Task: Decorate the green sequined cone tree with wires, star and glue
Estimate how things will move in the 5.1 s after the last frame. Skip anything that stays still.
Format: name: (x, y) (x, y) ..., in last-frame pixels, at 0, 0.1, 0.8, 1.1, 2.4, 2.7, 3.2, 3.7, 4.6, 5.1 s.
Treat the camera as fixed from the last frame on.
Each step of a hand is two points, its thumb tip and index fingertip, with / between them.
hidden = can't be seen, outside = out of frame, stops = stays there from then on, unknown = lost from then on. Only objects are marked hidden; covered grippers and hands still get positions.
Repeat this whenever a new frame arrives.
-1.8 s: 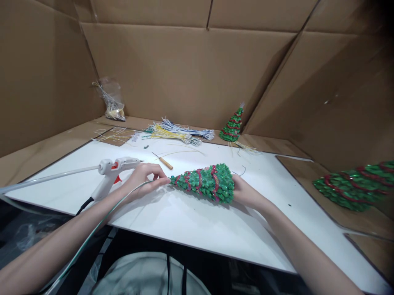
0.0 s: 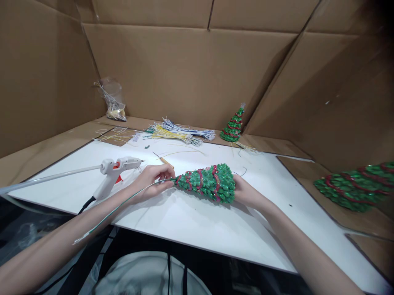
thin green and white wire: (121, 204) (121, 199) (132, 183) (142, 182) (144, 175) (148, 176) (151, 174) (159, 176) (159, 175) (237, 194)
left hand: (173, 182)/(172, 181) (170, 180)/(170, 178) (166, 177)/(167, 177) (171, 180)/(172, 180) (169, 177)/(169, 177) (171, 179)/(171, 177) (171, 177)/(172, 175) (175, 180)/(172, 179) (173, 179)/(169, 177) (170, 177)/(167, 175)
right hand: (218, 193)/(213, 190) (218, 193)/(213, 190) (218, 193)/(213, 189) (218, 192)/(214, 190) (222, 191)/(218, 190) (221, 190)/(221, 190) (230, 175)/(232, 184) (229, 179)/(231, 189) (235, 189)/(235, 191) (242, 195)/(235, 193)

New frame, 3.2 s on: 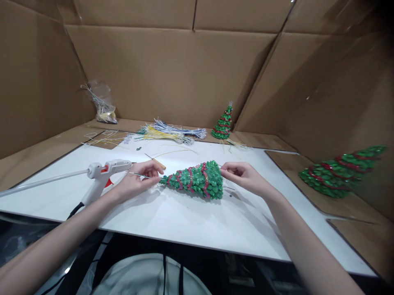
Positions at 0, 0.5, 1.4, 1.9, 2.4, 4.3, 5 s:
thin green and white wire: (142, 175) (149, 177) (149, 176) (226, 190) (227, 190) (252, 201) (240, 196)
left hand: (162, 178)/(162, 175) (166, 179)/(163, 179) (164, 179)/(160, 177) (161, 177)/(158, 176) (157, 177)/(156, 177) (162, 178)/(158, 183) (158, 177)/(157, 185)
right hand: (219, 171)/(222, 180) (218, 175)/(221, 185) (225, 184)/(225, 186) (232, 190)/(226, 189) (230, 194)/(236, 197) (216, 189)/(211, 189) (205, 190)/(191, 176)

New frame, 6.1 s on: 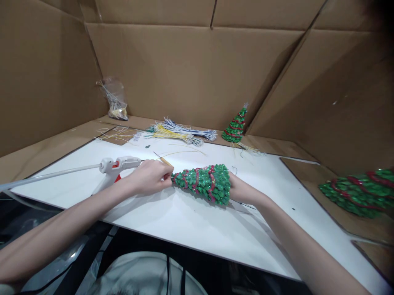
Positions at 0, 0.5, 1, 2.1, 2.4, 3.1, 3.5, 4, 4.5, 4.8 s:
white hot glue gun: (114, 167) (114, 167) (114, 167) (116, 167) (117, 170) (137, 188) (141, 187) stops
left hand: (167, 178)/(163, 182) (169, 180)/(164, 183) (171, 179)/(166, 181) (117, 181)/(111, 178) (124, 180)/(126, 177) (137, 200)/(139, 199) (144, 198)/(141, 202) (144, 195)/(139, 207) stops
right hand: (213, 192)/(202, 182) (212, 194)/(202, 180) (212, 193)/(203, 182) (211, 191)/(203, 185) (211, 191)/(204, 189) (213, 192)/(203, 187) (212, 191)/(201, 186) (212, 191)/(203, 191) stops

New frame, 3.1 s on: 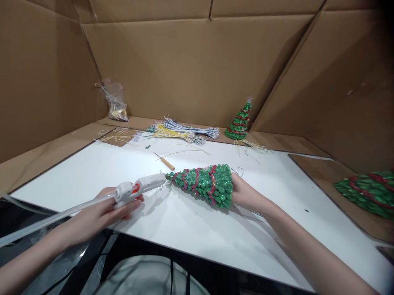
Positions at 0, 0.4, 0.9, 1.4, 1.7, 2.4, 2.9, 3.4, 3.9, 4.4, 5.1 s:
left hand: (135, 204)/(138, 202) (141, 202)/(140, 206) (141, 200)/(137, 211) (139, 200)/(137, 211) (140, 201)/(138, 210) (141, 201)/(137, 212) (143, 201)/(138, 213) (142, 201)/(137, 214) (141, 202)/(137, 212) (142, 202)/(136, 213) (140, 200)/(132, 212)

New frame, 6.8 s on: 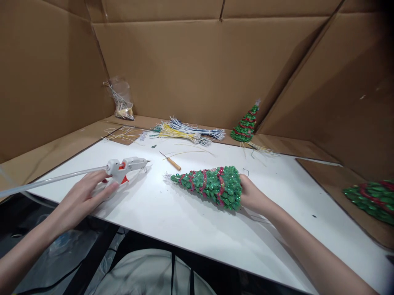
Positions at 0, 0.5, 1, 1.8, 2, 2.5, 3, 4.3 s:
small clear star topper: (167, 177) (167, 179) (175, 181) (173, 181) (173, 180) (173, 180) (172, 181) hidden
left hand: (118, 185)/(117, 177) (122, 205)/(128, 209) (169, 192)/(179, 180) (171, 195)/(182, 182) (172, 194)/(182, 181) (170, 195)/(181, 182) (171, 195)/(182, 182) (177, 179)/(177, 183)
right hand: (221, 194)/(220, 196) (220, 195)/(223, 197) (225, 193)/(228, 194) (224, 191)/(225, 195) (223, 191)/(220, 189) (225, 191)/(224, 192) (225, 192)/(228, 196) (226, 191)/(237, 196)

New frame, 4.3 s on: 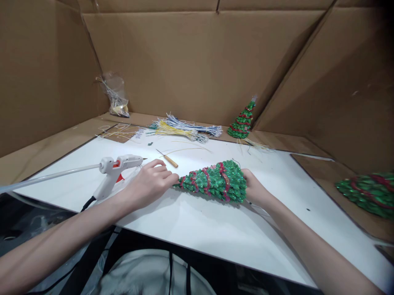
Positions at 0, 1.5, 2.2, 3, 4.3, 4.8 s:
left hand: (174, 177)/(174, 181) (177, 182)/(173, 187) (179, 183)/(174, 189) (178, 185)/(178, 187) stops
right hand: (223, 187)/(234, 192) (220, 180)/(216, 172) (224, 181)/(226, 183) (224, 180)/(225, 181) (223, 178)/(229, 185) (222, 182)/(225, 184)

